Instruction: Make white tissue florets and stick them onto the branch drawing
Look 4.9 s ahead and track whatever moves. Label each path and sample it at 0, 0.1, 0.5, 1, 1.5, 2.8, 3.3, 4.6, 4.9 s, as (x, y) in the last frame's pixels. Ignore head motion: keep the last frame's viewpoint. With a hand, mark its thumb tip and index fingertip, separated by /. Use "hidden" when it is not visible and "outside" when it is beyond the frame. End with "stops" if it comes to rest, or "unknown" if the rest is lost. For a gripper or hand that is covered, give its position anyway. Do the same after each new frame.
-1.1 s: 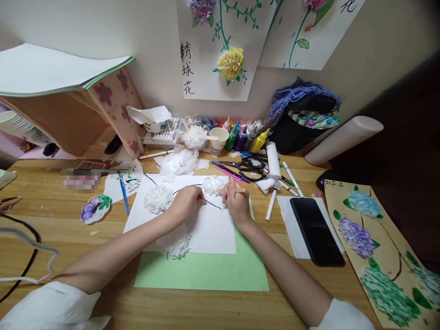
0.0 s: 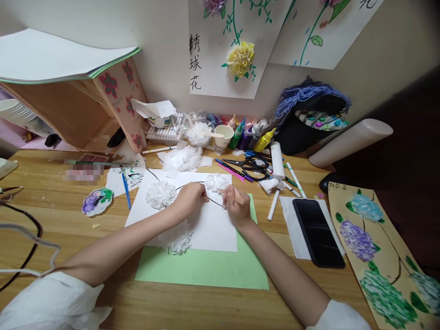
wooden craft stick: (232, 193) (234, 192) (237, 199) (231, 197) (233, 193) (239, 200) (245, 201) (239, 202) (234, 202)
small white tissue piece: hidden hidden hidden hidden hidden (181, 153) (216, 194) (217, 191) hidden
left hand: (206, 197)/(205, 199) (206, 197)/(205, 200) (205, 197)/(205, 199) (205, 197)/(205, 200) (205, 197)/(205, 200) (186, 163)/(184, 164) (211, 187)/(209, 189) (202, 200)/(201, 198) (202, 200)/(201, 198)
right hand: (229, 188)/(225, 200) (233, 185)/(226, 196) (237, 190)/(228, 204) (229, 190)/(225, 203) (231, 185)/(226, 197) (242, 192)/(230, 205) (248, 194)/(235, 205) (239, 192)/(230, 206) (230, 193)/(226, 208)

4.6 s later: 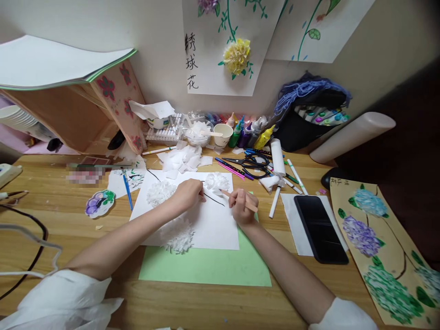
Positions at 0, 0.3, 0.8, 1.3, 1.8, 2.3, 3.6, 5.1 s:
wooden craft stick: (239, 201) (234, 201) (237, 198) (255, 180) (232, 169) (245, 172) (223, 212) (240, 212)
white sheet with branch drawing and tissue flowers: (188, 209) (188, 209) (188, 209) (188, 209) (188, 210) (182, 210) (167, 202) (169, 197)
left hand: (203, 199)/(201, 198) (203, 199)/(201, 198) (214, 190)/(213, 182) (190, 189)/(189, 192) (134, 224)/(135, 225) (111, 228)/(117, 223) (130, 174)/(130, 174) (207, 221)/(208, 222)
right hand: (239, 191)/(230, 205) (230, 192)/(226, 206) (238, 189)/(231, 205) (253, 177)/(243, 178) (228, 173)/(226, 173) (234, 178)/(243, 176) (211, 213)/(218, 215) (240, 198)/(232, 218)

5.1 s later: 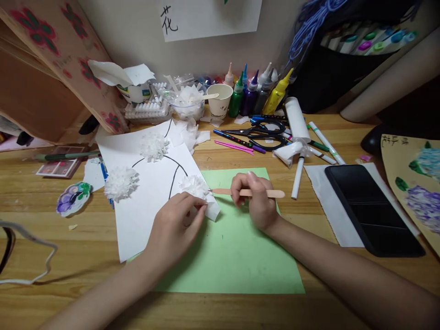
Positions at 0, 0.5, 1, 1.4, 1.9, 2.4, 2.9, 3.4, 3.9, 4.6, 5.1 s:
wooden craft stick: (249, 192) (249, 220) (237, 217) (233, 209) (239, 222) (231, 226) (241, 224) (231, 164) (197, 141) (228, 183) (247, 189)
small white tissue piece: (212, 210) (208, 208) (200, 206) hidden hidden hidden hidden hidden hidden hidden hidden
small white tissue piece: hidden hidden hidden hidden hidden hidden hidden hidden (184, 137) (203, 194) (204, 192)
left hand: (202, 210)/(205, 211) (201, 211)/(200, 214) (169, 193)/(164, 203) (166, 191)/(161, 203) (165, 191)/(162, 203) (165, 192)/(163, 202) (165, 192)/(163, 202) (164, 191)/(161, 203) (161, 192)/(159, 204) (165, 191)/(160, 203) (166, 191)/(159, 204)
right hand: (246, 172)/(237, 203) (237, 207)/(242, 230) (225, 204)/(231, 226) (223, 193)/(226, 218) (231, 206)/(232, 232) (222, 212)/(224, 233) (236, 208)/(236, 234) (222, 160)/(217, 166) (194, 143)/(191, 142) (214, 190)/(224, 190) (252, 170)/(235, 203)

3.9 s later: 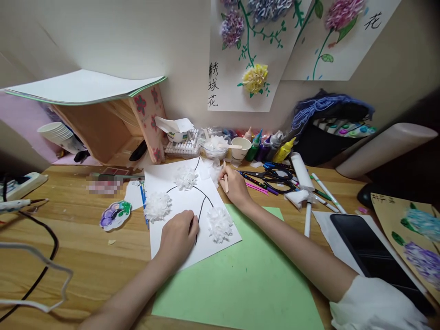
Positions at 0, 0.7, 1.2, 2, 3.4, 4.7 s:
wooden craft stick: (225, 178) (254, 217) (273, 225) (261, 226) (239, 184) (221, 219)
small white tissue piece: (217, 174) (236, 224) (236, 223) hidden hidden hidden
small white tissue piece: hidden hidden hidden hidden (224, 180) (206, 222)
left hand: (195, 217)/(191, 228) (197, 217)/(191, 227) (197, 217)/(191, 228) (198, 218)/(192, 228) (194, 217)/(190, 230) (201, 223)/(202, 229)
right hand: (222, 179)/(221, 178) (243, 222)/(251, 223) (278, 210)/(262, 236) (253, 216)/(249, 236) (233, 186)/(231, 186) (207, 223)/(215, 222)

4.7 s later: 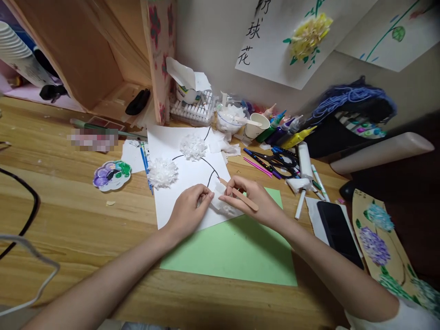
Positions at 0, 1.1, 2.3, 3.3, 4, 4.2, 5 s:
wooden craft stick: (239, 194) (238, 194) (249, 200) (232, 184) (240, 180) (240, 189) (240, 189)
left hand: (212, 195)/(211, 201) (215, 198)/(212, 200) (215, 195)/(213, 199) (206, 205)/(206, 208) (212, 194)/(210, 198) (214, 196)/(211, 200) (216, 198)/(213, 200)
right hand: (224, 196)/(230, 196) (223, 186)/(231, 207) (240, 189)/(240, 212) (214, 174)/(226, 197) (225, 170)/(234, 196) (225, 179)/(233, 204) (225, 177)/(233, 202)

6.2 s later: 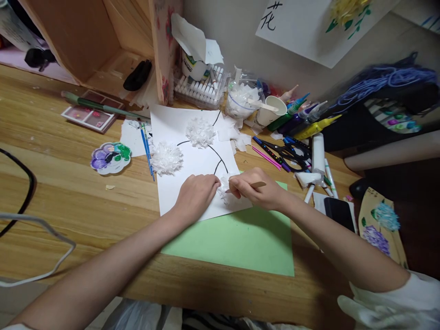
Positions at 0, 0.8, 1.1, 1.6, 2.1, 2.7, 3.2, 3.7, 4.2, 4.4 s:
wooden craft stick: (247, 187) (247, 187) (246, 195) (262, 141) (272, 144) (277, 166) (250, 179) (245, 179) (253, 180) (251, 180)
small white tissue piece: hidden hidden hidden (247, 135) (249, 148) (239, 177) (231, 181) stops
right hand: (229, 179)/(240, 200) (229, 178)/(225, 188) (229, 186)/(225, 190) (251, 142)/(245, 141) (249, 150)/(260, 151) (293, 155)/(253, 164) (243, 167)/(242, 191) (234, 168)/(243, 191) (247, 168)/(246, 190) (243, 169)/(243, 190)

